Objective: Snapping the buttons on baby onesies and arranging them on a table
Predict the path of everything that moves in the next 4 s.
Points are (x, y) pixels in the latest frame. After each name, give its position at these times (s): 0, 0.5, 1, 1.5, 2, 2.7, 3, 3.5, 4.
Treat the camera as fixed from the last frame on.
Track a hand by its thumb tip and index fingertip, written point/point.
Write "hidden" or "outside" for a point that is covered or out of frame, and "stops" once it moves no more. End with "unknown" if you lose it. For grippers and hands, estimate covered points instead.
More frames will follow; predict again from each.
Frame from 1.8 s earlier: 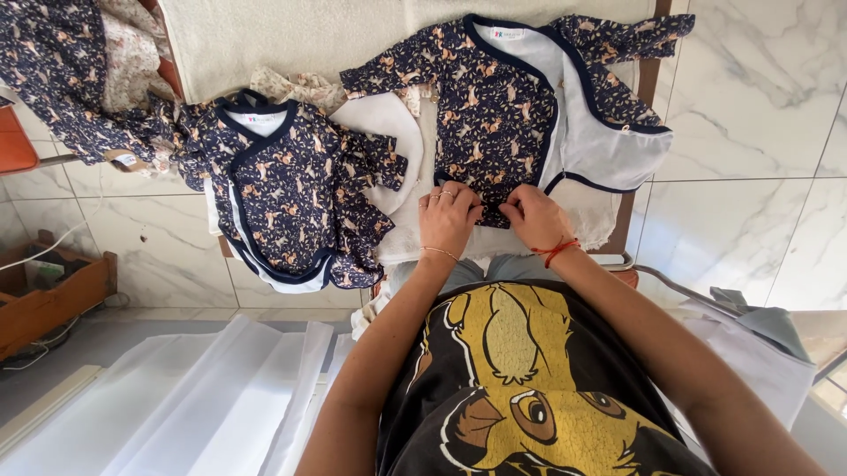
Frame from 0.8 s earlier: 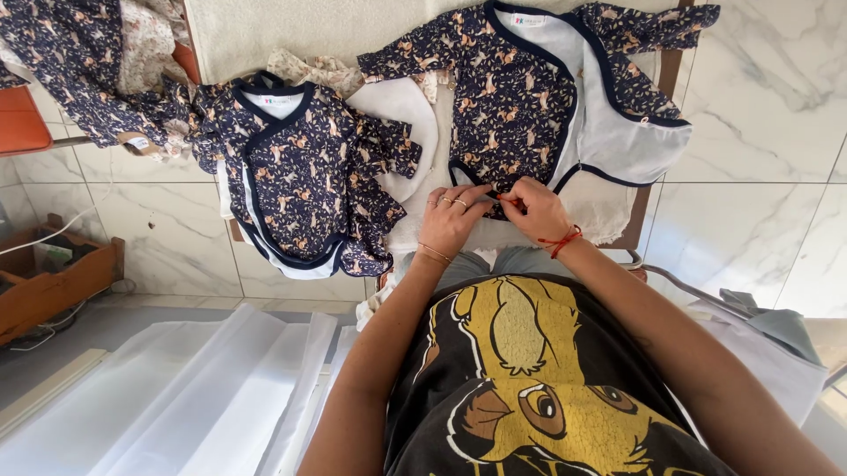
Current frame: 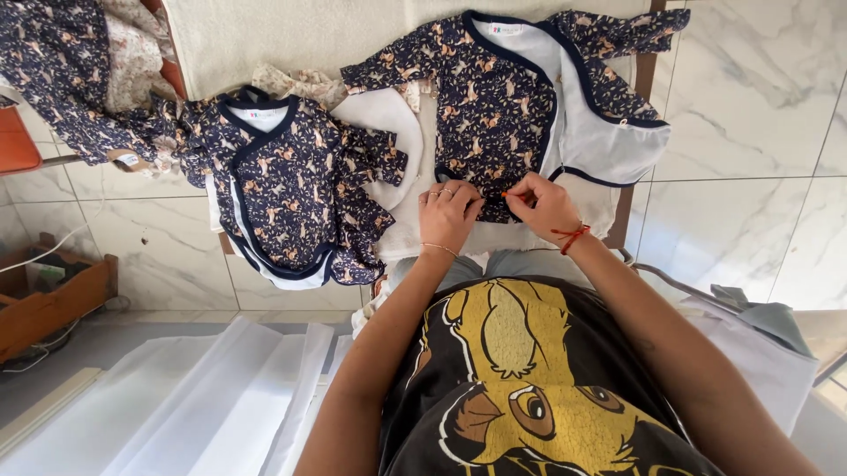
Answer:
navy animal-print baby onesie: (525, 108) (525, 108) (525, 107) (525, 111) (525, 111) outside outside stops
navy animal-print baby onesie: (282, 186) (282, 186) (282, 186) (282, 186) (282, 186) (282, 186) (270, 189) (232, 220) (457, 277)
small orange marking tool: (516, 196) (516, 206) (516, 205) (588, 190) hidden hidden hidden hidden hidden
left hand: (484, 199)/(474, 198) (487, 200)/(492, 206) (484, 200)/(488, 210) (471, 180)/(438, 165) (465, 125)/(438, 121) outside (224, 127)/(221, 92) (183, 181)/(169, 184) (354, 301)/(345, 287)
right hand: (507, 196)/(511, 194) (509, 206)/(511, 202) (503, 204)/(509, 204) (601, 167)/(592, 180) (596, 93)/(625, 88) outside (383, 99)/(360, 100) (308, 155)/(320, 144) (595, 269)/(611, 261)

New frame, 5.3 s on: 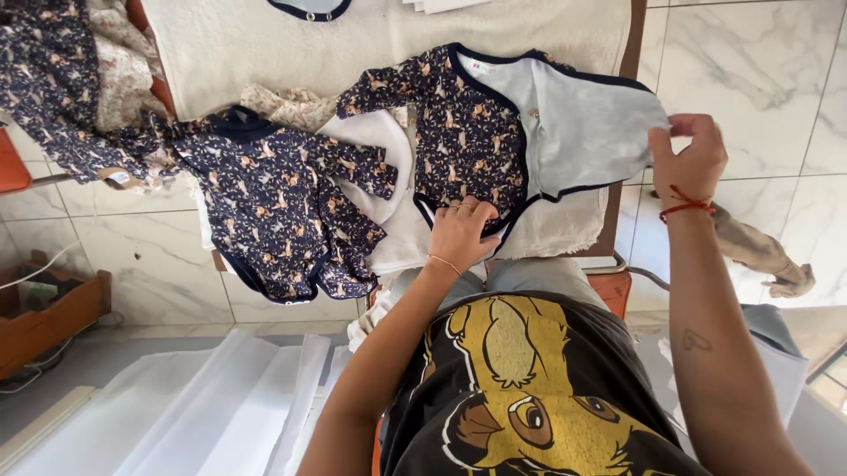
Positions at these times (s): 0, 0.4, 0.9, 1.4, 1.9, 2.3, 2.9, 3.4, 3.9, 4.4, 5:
left hand: (497, 240)/(489, 217) (496, 244)/(508, 221) (470, 237)/(474, 232) (488, 257)/(481, 250) (444, 250)/(447, 249) (450, 238)/(448, 231) (455, 241)/(449, 237) (455, 239)/(446, 235) (457, 240)/(446, 235) (452, 247)/(449, 250) (452, 247)/(450, 248)
right hand: (657, 133)/(671, 126) (514, 131)/(523, 127) (533, 118)/(536, 117) (534, 120)/(535, 117) (489, 262)/(483, 246) (469, 255)/(473, 241) (470, 249)/(477, 238) (483, 241)/(493, 236) (478, 225)/(480, 227) (462, 240)/(463, 235) (462, 238)/(460, 236)

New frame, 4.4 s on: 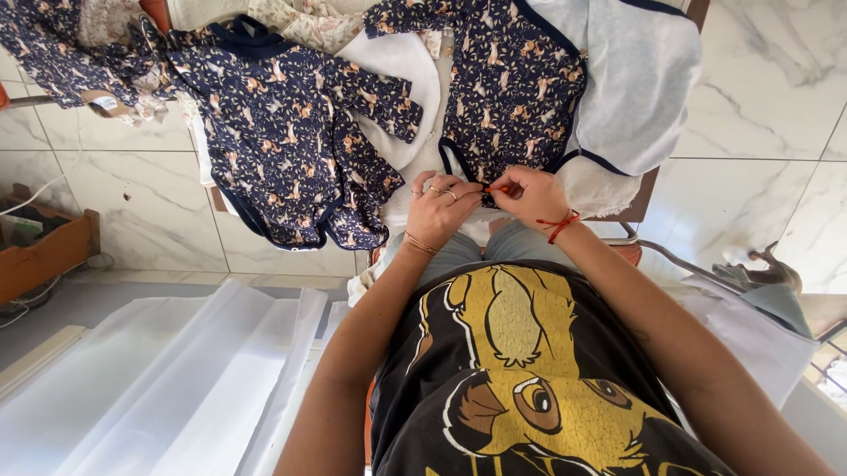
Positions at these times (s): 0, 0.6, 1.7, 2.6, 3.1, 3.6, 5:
small orange marking tool: (500, 189) (503, 188) (500, 184) (523, 184) (523, 192) (527, 189) hidden
left hand: (483, 195)/(479, 199) (482, 195)/(479, 198) (485, 193)/(475, 193) (481, 184)/(474, 185) (491, 189)/(494, 198) (492, 185)/(496, 191) (472, 100)/(443, 99)
right hand: (491, 190)/(492, 185) (491, 187)/(489, 185) (494, 184)/(491, 180) (512, 187)/(510, 182) (512, 192)/(512, 187) (512, 190)/(511, 184) (569, 122)/(582, 131)

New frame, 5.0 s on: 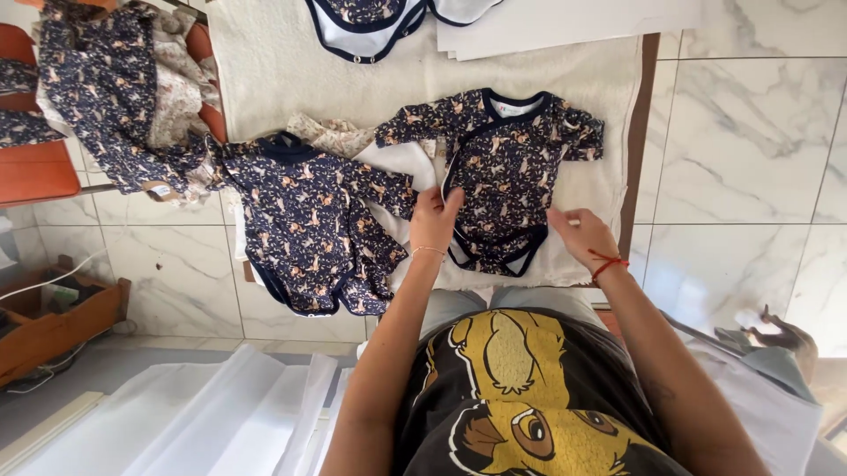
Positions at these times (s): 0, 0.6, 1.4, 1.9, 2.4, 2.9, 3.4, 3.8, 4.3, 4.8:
navy animal-print baby onesie: (506, 175) outside (371, 62) stops
navy animal-print baby onesie: (296, 222) (296, 222) (305, 208) (374, 268) (505, 274) (521, 175) stops
left hand: (466, 194)/(444, 191) outside (321, 198)/(304, 207) (304, 353)/(304, 324) (439, 256)/(437, 241) (471, 232)/(481, 217) (491, 191)/(499, 182) (483, 255)/(490, 255) (485, 233)/(480, 240) (481, 246)/(470, 243)
right hand: (546, 211)/(560, 216) outside (328, 235)/(330, 231) (383, 234)/(343, 218) (623, 287)/(633, 292) (528, 255)/(538, 232) (566, 198)/(571, 187) (536, 270)/(534, 246) (525, 256)/(535, 240) (550, 252)/(541, 246)

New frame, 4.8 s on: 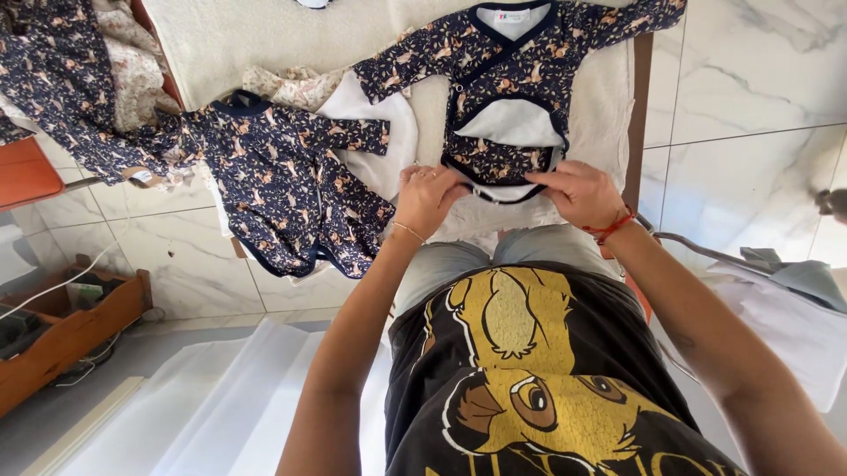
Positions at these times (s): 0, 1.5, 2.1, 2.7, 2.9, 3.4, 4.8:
left hand: (468, 187)/(456, 186) (343, 233)/(345, 225) (452, 158)/(456, 166) (487, 187)/(482, 180) (494, 199)/(482, 189) (492, 196)/(488, 185) (484, 192)/(479, 192)
right hand: (545, 183)/(534, 178) (526, 218)/(511, 208) (531, 193)/(528, 183) (516, 201)/(516, 177) (519, 193)/(519, 186) (507, 188)/(510, 188) (503, 182)/(512, 173)

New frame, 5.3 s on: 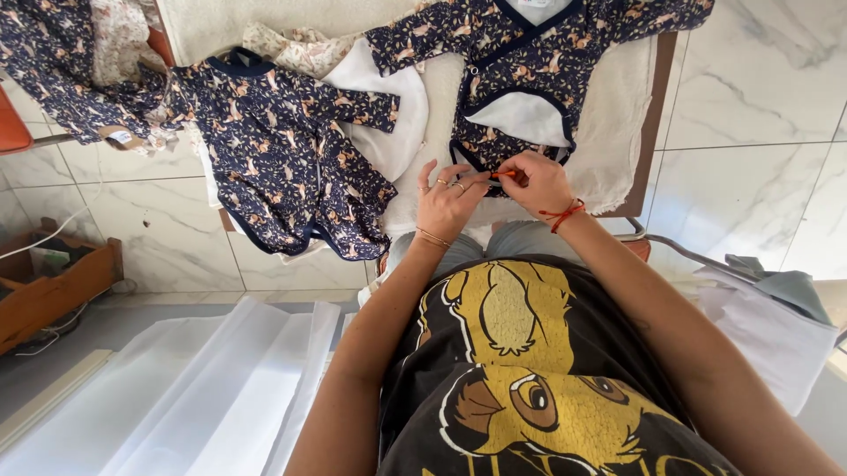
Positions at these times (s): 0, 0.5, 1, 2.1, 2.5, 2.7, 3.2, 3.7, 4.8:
navy animal-print baby onesie: (520, 93) (522, 90) (521, 91) (525, 93) (525, 90) (526, 90) (518, 93) outside outside
navy animal-print baby onesie: (259, 152) (259, 152) (259, 152) (259, 152) (259, 152) (259, 152) (259, 152) (259, 152) (120, 164)
small orange marking tool: (507, 173) (508, 177) (530, 165) (534, 181) (582, 155) (601, 159) hidden hidden hidden
left hand: (486, 182)/(485, 189) (486, 181)/(485, 186) (493, 179)/(485, 179) (495, 178)/(503, 184) (510, 182)/(502, 177) (509, 175)/(500, 173) (487, 101)/(463, 107) outside (226, 197)/(225, 146)
right hand: (501, 172)/(500, 169) (497, 175)/(497, 173) (525, 168)/(524, 162) (521, 178)/(520, 175) (570, 159)/(569, 147) (604, 148)/(595, 144) (555, 95)/(562, 100) outside (308, 125)/(240, 52)

